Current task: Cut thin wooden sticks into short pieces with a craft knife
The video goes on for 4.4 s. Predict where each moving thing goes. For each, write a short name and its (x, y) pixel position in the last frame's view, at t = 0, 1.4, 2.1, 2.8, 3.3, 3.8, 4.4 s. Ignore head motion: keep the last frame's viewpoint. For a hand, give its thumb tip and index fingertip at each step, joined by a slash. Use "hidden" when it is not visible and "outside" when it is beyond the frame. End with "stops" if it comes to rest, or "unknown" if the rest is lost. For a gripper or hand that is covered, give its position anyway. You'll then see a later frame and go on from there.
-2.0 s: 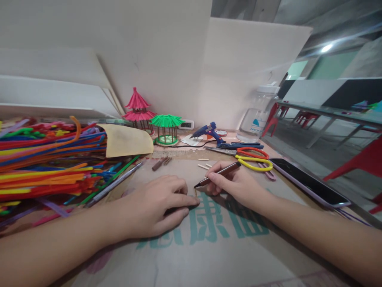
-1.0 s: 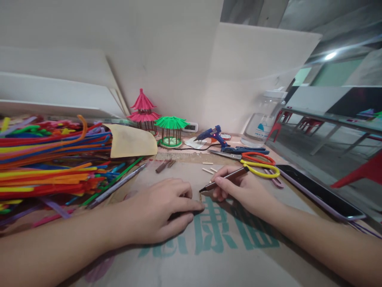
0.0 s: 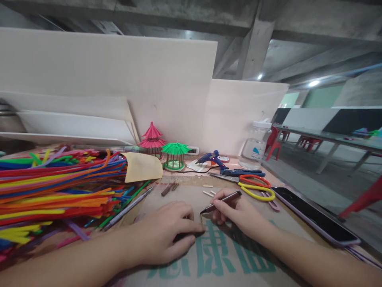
right hand: (210, 200)/(214, 207) (215, 200)/(217, 203) (214, 202)/(217, 206) stops

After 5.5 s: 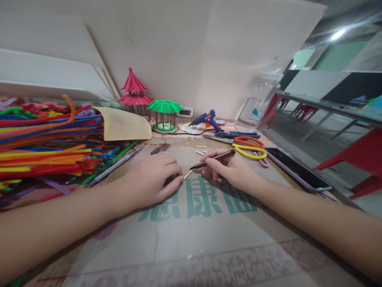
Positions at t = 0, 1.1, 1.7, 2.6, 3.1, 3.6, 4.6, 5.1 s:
left hand: (182, 178)/(179, 181) (185, 189)/(195, 184) (185, 185)/(191, 183) stops

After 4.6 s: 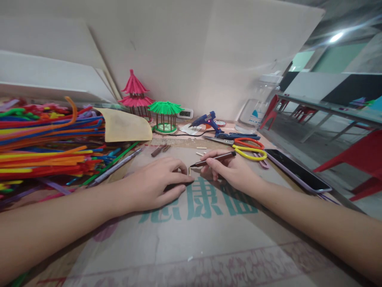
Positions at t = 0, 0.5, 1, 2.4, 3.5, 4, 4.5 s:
left hand: (185, 187)/(195, 184) (184, 187)/(195, 184) (183, 188)/(194, 185) (185, 183)/(192, 171) stops

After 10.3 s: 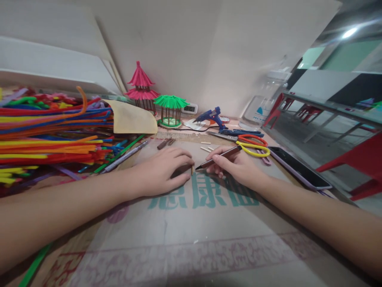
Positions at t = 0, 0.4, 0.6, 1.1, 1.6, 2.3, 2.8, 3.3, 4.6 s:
left hand: (191, 175)/(194, 169) (191, 176)/(193, 170) (191, 177)/(193, 170) (190, 177)/(193, 170) (189, 177)/(191, 168) (187, 175)/(186, 173) (181, 172)/(187, 176) stops
right hand: (208, 157)/(208, 162) (207, 163)/(204, 165) (206, 165)/(202, 166) (205, 163)/(202, 165) (204, 163)/(201, 163) (206, 148)/(204, 154) (208, 155)/(208, 156) (207, 159)/(208, 161) (207, 158)/(207, 160)

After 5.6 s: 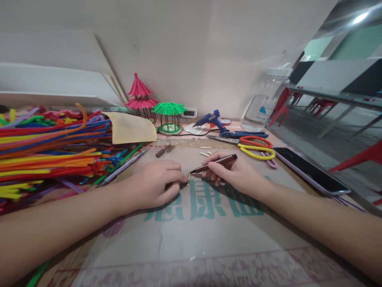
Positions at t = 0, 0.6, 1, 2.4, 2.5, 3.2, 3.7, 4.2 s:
left hand: (179, 181)/(186, 186) (178, 181)/(186, 186) (181, 179)/(190, 176) (188, 183)/(190, 175) (188, 183)/(190, 175) (184, 175)/(186, 178) stops

